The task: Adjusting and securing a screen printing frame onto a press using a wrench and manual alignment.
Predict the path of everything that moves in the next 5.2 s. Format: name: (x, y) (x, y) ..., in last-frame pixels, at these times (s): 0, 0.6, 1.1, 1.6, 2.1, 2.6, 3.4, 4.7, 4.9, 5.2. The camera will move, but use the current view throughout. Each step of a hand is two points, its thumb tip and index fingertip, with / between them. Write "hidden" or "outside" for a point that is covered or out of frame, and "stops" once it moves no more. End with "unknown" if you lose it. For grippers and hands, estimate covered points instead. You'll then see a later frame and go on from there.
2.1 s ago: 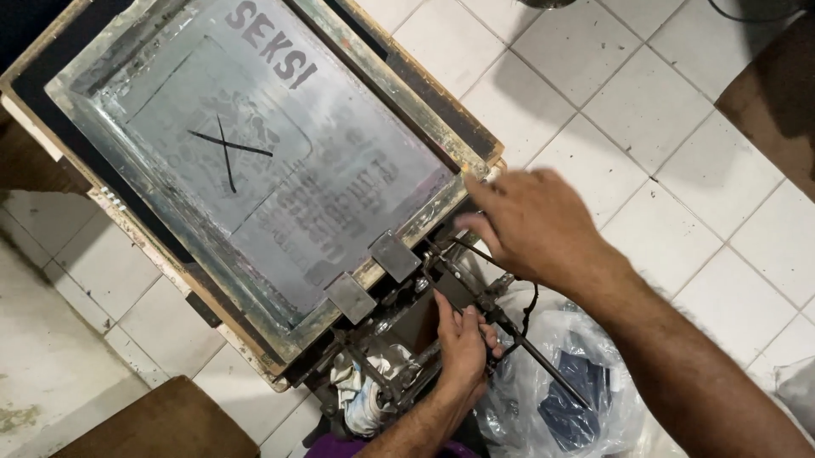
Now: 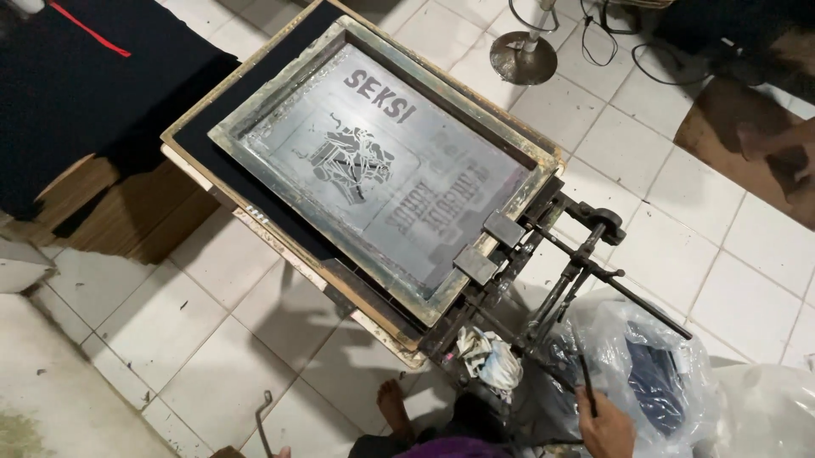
metal wrenches tied with black cord: (587, 382) (588, 427) (580, 412) (570, 396) (553, 360) (608, 330) (600, 343) (338, 187) (338, 204) (338, 204)
screen printing frame with SEKSI stencil: (379, 168) (379, 168) (379, 168) (379, 168) (382, 167) (373, 154) (383, 159) (374, 159) (372, 150) (371, 148)
right hand: (579, 393)/(582, 401) (557, 438)/(562, 428) unknown

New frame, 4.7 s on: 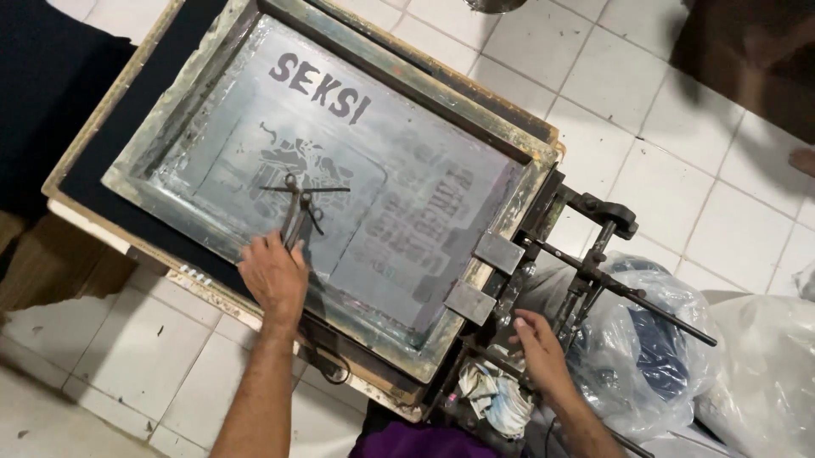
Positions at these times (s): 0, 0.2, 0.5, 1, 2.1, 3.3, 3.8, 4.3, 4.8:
metal wrenches tied with black cord: (295, 226) (299, 249) stops
left hand: (300, 245)/(278, 236) (403, 252)/(388, 214) (429, 247)/(419, 209) (448, 244)/(451, 207) (460, 340)/(445, 288) stops
right hand: (522, 321)/(515, 314) (513, 300)/(496, 313) (504, 296)/(498, 317) (495, 299)/(496, 324) (495, 305)/(495, 325) (529, 257)/(524, 268) (526, 254)/(524, 263) (522, 275)/(527, 260) (530, 289)/(531, 278)

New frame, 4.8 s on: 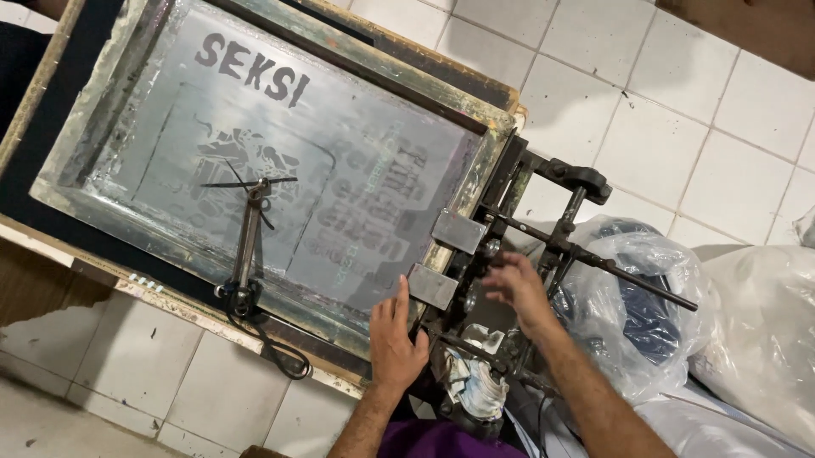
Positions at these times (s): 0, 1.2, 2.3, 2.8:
screen printing frame with SEKSI stencil: (278, 176) (271, 181) (257, 183) (264, 185)
right hand: (494, 271)/(497, 257) (463, 298)/(462, 309) (463, 287)/(461, 306) (467, 289)/(465, 308)

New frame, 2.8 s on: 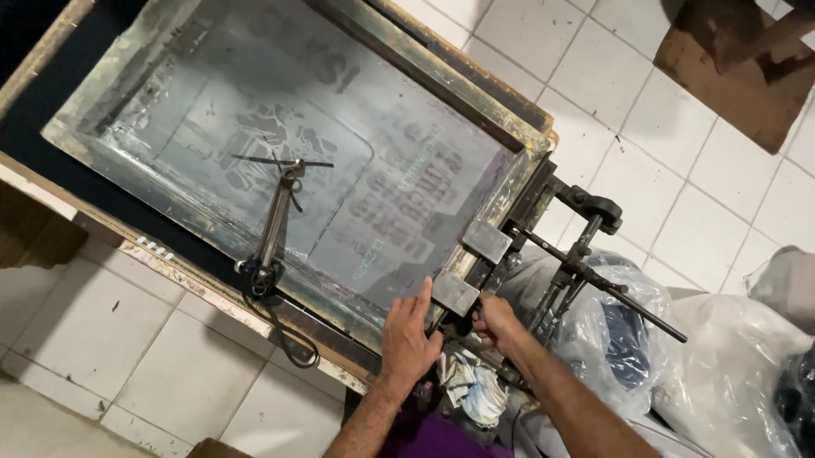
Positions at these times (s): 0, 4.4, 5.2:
screen printing frame with SEKSI stencil: (302, 165) (327, 111) (336, 142)
left hand: (437, 329)/(426, 278) (342, 40)/(343, 26) (484, 254)/(460, 217)
right hand: (480, 296)/(478, 315) (516, 255)/(510, 249) (513, 258)/(504, 252)

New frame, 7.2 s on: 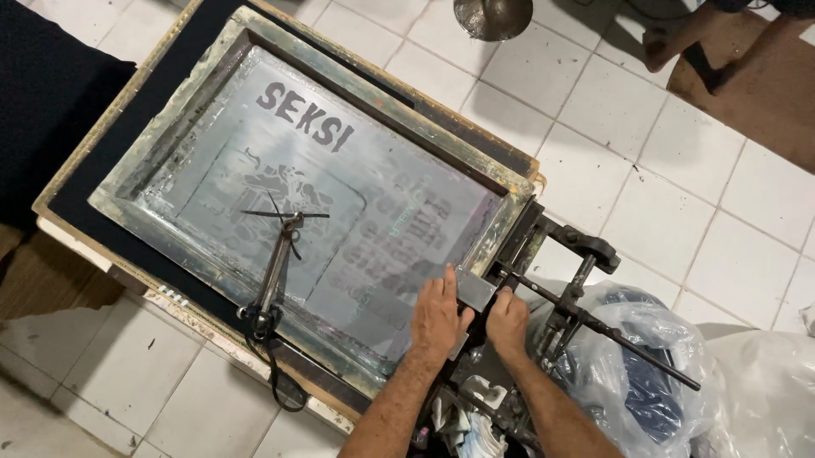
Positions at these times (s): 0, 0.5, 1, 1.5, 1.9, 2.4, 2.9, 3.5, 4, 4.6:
left hand: (473, 312)/(451, 269) (474, 310)/(451, 266) (371, 309)/(357, 290) (309, 321)/(319, 300) (268, 302)/(269, 287) (199, 234)/(157, 228) stops
right hand: (505, 292)/(494, 308) (508, 289)/(494, 307) (507, 292)/(502, 309) (512, 292)/(503, 312) (512, 292)/(511, 304) (512, 289)/(509, 314) (486, 328)/(477, 333) (483, 338)/(478, 356) (502, 293)/(499, 306) (514, 290)/(505, 306)

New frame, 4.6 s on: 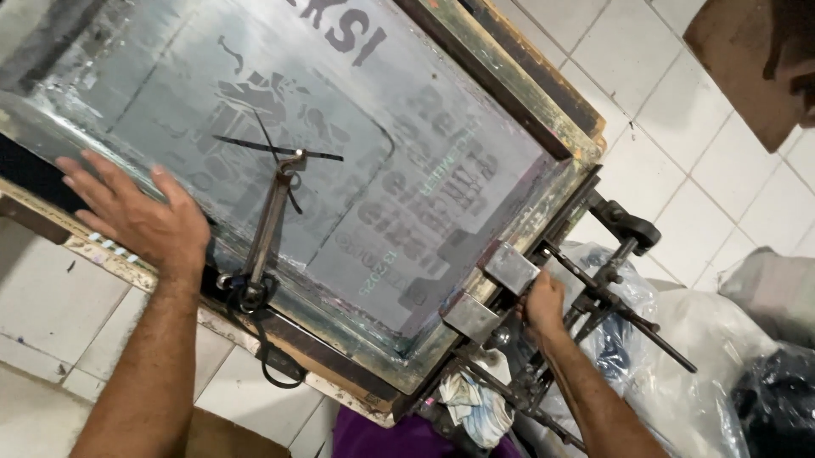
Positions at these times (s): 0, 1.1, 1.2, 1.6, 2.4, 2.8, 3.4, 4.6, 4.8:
screen printing frame with SEKSI stencil: (299, 153) (299, 144) (303, 151) (298, 153) (300, 154) (297, 152) (301, 155) (335, 184) hidden
left hand: (151, 167)/(82, 157) (153, 167)/(88, 159) (153, 167)/(86, 159) (153, 170)/(83, 159) (153, 170)/(86, 160) (153, 169)/(82, 156) (154, 166)/(87, 156) (134, 397)/(124, 390) (213, 345)/(215, 340)
right hand: (545, 269)/(535, 286) (501, 316)/(503, 334) (504, 316)/(502, 321) (550, 277)/(535, 278) (536, 311)/(507, 316) (510, 322)/(501, 341) (509, 311)/(500, 342) (251, 455)/outside (283, 359)/(294, 354)

